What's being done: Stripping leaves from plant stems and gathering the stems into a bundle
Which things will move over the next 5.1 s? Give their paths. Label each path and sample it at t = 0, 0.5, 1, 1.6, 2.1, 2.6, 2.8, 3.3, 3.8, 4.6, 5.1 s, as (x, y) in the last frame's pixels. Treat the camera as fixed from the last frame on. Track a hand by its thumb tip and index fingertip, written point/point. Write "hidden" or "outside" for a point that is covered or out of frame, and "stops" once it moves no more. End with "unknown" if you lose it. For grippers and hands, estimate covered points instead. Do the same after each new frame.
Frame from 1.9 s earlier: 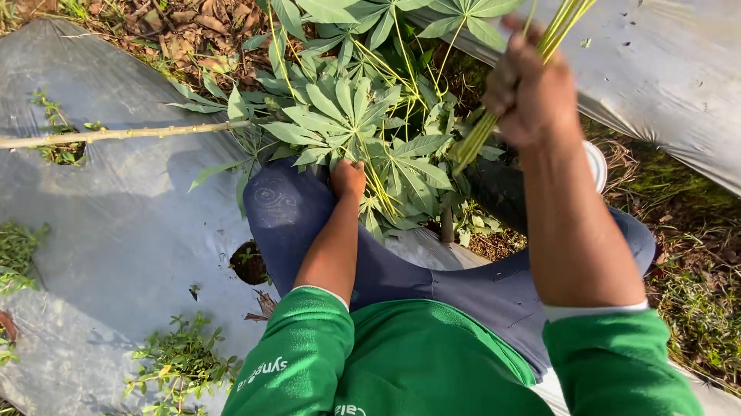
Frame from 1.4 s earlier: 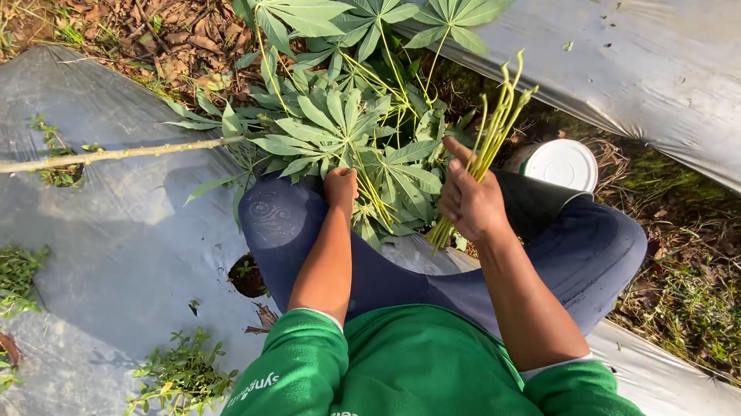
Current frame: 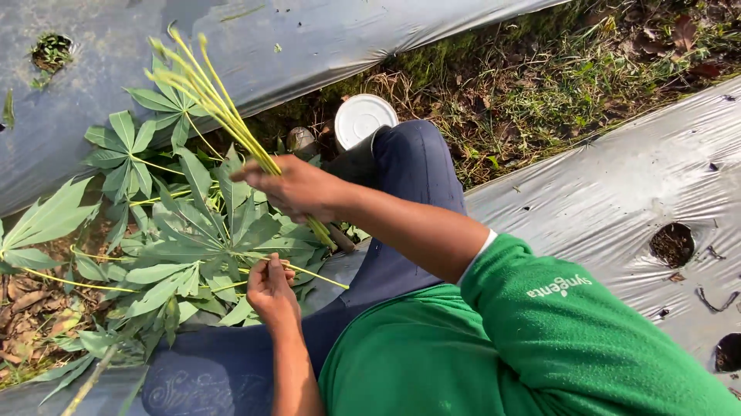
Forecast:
bundle of stripped yellow-green stems: (245, 139) (320, 204) (219, 102) (253, 122) (296, 169) (305, 181) (298, 193) (296, 196) (292, 185) (286, 184) (286, 185)
large cassava leaf with stem: (232, 251) (215, 247) (208, 244) (232, 231) (232, 223) (243, 210) (232, 215) (232, 219) (249, 222) (268, 221) (270, 217)
left hand: (271, 261)/(273, 259) (258, 254)/(258, 252) (252, 250)/(254, 247) (276, 244)/(277, 241) (278, 238)/(276, 235) (286, 229)/(283, 223) (276, 229)/(275, 226) (249, 228)/(251, 224) (253, 230)/(262, 236) (276, 230)/(283, 233) (276, 227)/(285, 230)
right hand: (253, 177)/(235, 182) (326, 231)/(322, 234) (201, 126)/(182, 109) (240, 158)/(218, 130) (297, 209)/(282, 205) (291, 221)/(288, 217) (288, 240)/(287, 234) (293, 250)/(296, 243) (282, 236)/(295, 235) (275, 225)/(290, 233) (283, 227)/(296, 230)

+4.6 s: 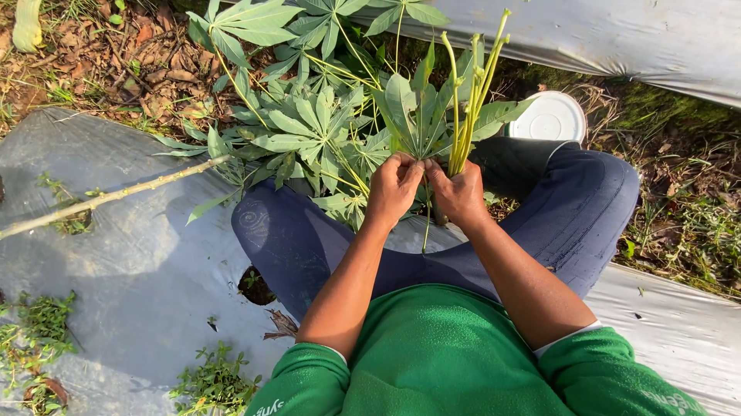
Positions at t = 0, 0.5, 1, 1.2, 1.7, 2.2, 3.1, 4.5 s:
bundle of stripped yellow-green stems: (463, 133) (459, 134) (462, 142) (458, 142) (454, 148) (471, 134) (481, 123) (471, 128)
large cassava leaf with stem: (420, 153) (421, 151) (418, 156) (418, 155) (419, 158) (421, 155) (402, 140) (409, 150)
left hand: (420, 165)/(419, 172) (417, 163)/(420, 171) (419, 167)/(410, 173) (420, 166)/(414, 174) (423, 170)/(418, 181) (423, 169)/(418, 179) (408, 151)/(404, 156) (419, 173)/(414, 179)
right hand: (426, 159)/(431, 175) (427, 167)/(434, 177) (426, 173)/(430, 182) (424, 176)/(430, 183) (427, 176)/(438, 181) (429, 171)/(437, 183) (446, 152)/(453, 173) (433, 157)/(433, 175)

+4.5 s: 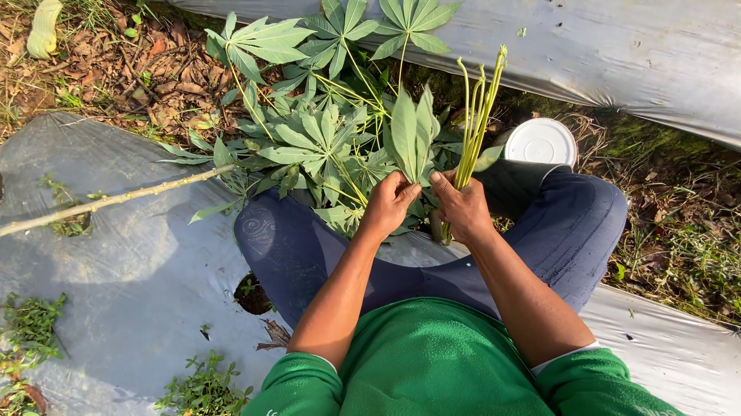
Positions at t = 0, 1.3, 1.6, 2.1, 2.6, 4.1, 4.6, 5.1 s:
bundle of stripped yellow-green stems: (472, 146) (474, 150) (473, 138) (460, 141) (454, 143) (478, 148) (407, 167) (443, 168)
large cassava leaf with stem: (412, 164) (412, 169) (420, 160) (423, 168) (425, 171) (411, 180) (386, 180) hidden
left hand: (421, 186)/(415, 192) (418, 185)/(417, 194) (420, 173)/(418, 176) (425, 183)/(421, 182) (426, 185)/(423, 183) (421, 188)/(418, 186) (359, 152)/(358, 153) (335, 171)/(337, 172)
right hand: (436, 171)/(435, 188) (441, 175)/(441, 193) (432, 169)/(433, 175) (427, 173)/(432, 181) (426, 174)/(430, 190) (443, 174)/(443, 186) (401, 205)/(403, 195) (429, 189)/(423, 190)

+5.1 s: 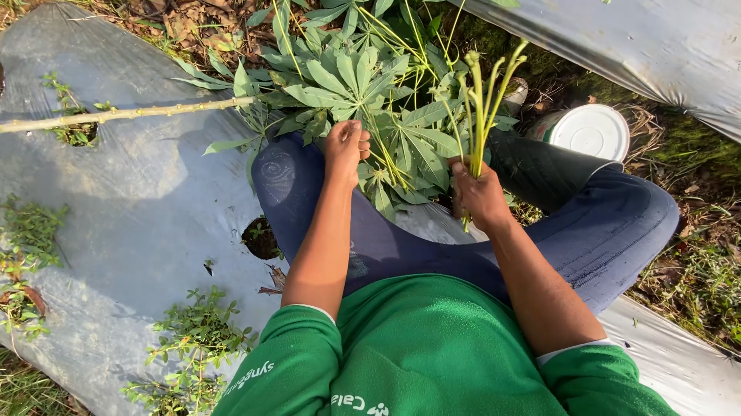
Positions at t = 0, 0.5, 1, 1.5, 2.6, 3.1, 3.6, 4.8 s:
bundle of stripped yellow-green stems: (478, 141) (487, 144) (475, 137) (450, 136) (457, 150) (492, 109) (503, 112) (471, 124)
smaller cassava leaf with stem: hidden hidden (364, 104) (357, 88) (375, 64) (419, 108) (438, 129) (432, 150)
left hand: (357, 123)/(359, 124) (389, 148)/(378, 151) (383, 153)/(380, 157) (391, 141)/(390, 142) (367, 52)/(366, 58) (420, 114)/(420, 115) (438, 140)/(435, 141) (427, 161)/(418, 164)
right hand: (458, 162)/(450, 162) (454, 164)/(450, 160) (440, 164)/(434, 164) (420, 161)/(423, 157) (424, 191)/(425, 184) (437, 142)/(439, 139) (445, 131)/(445, 141) (428, 167)/(437, 169)

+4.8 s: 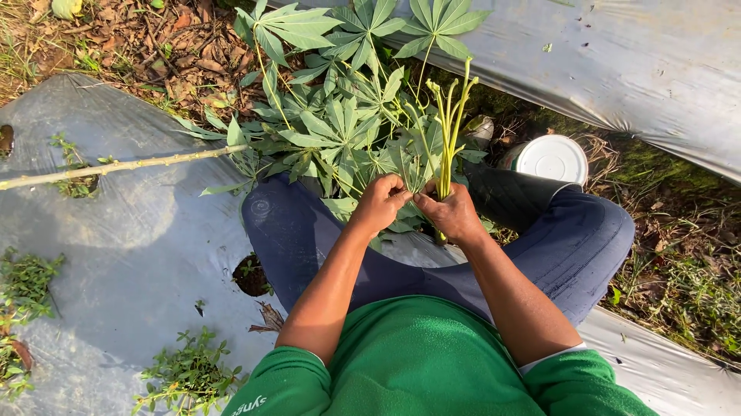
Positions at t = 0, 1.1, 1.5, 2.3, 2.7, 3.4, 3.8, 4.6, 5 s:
bundle of stripped yellow-green stems: (447, 159) (462, 149) (472, 149) (486, 136) (515, 132) (494, 145) (491, 149) (547, 128) (482, 137)
smaller cassava leaf with stem: (415, 185) (417, 188) (406, 187) (427, 167) (437, 160) (430, 175) (429, 186) (395, 144) (424, 163)
left hand: (411, 195)/(404, 199) (419, 196)/(408, 199) (409, 186)/(399, 190) (420, 168)/(410, 156) (423, 182)/(426, 180) (434, 182)/(432, 178) (435, 191)/(432, 185) (402, 140)/(406, 150) (426, 169)/(425, 171)
right hand: (412, 201)/(421, 201) (425, 187)/(432, 199) (435, 177)/(442, 193) (432, 171)/(436, 178) (444, 155)/(448, 164) (435, 182)/(443, 188) (437, 190)/(444, 194) (479, 147)/(476, 154) (429, 170)/(435, 173)

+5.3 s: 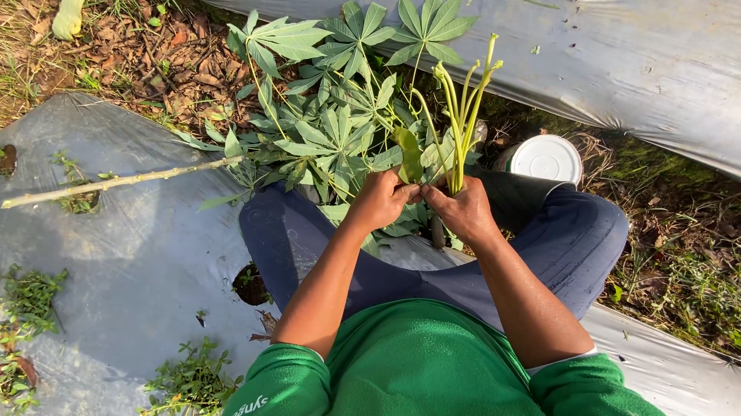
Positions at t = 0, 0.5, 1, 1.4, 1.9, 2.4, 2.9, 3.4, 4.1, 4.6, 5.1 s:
bundle of stripped yellow-green stems: (460, 144) (467, 150) (496, 167) (518, 185) (502, 185) (511, 186) (518, 181) (448, 172) (412, 182) (457, 176) (455, 178)
smaller cassava leaf with stem: (419, 179) (420, 186) (450, 191) (478, 211) (469, 218) (470, 218) (435, 205) (398, 183) hidden hidden hidden
left hand: (417, 186)/(413, 196) (418, 195)/(413, 199) (452, 204)/(444, 204) (468, 227)/(469, 216) (459, 226)/(454, 223) (466, 226)/(462, 224) (440, 194)/(439, 198) (371, 138)/(374, 140) (346, 150)/(348, 155) (357, 192)/(354, 194) (361, 178)/(354, 180)
right hand: (421, 189)/(430, 197) (427, 189)/(438, 201) (450, 201)/(457, 200) (475, 219)/(478, 225) (472, 223)/(476, 234) (476, 216)/(475, 234) (476, 199)/(475, 221) (431, 197)/(433, 217) (405, 208)/(412, 225) (429, 195)/(419, 197) (426, 197)/(416, 196)

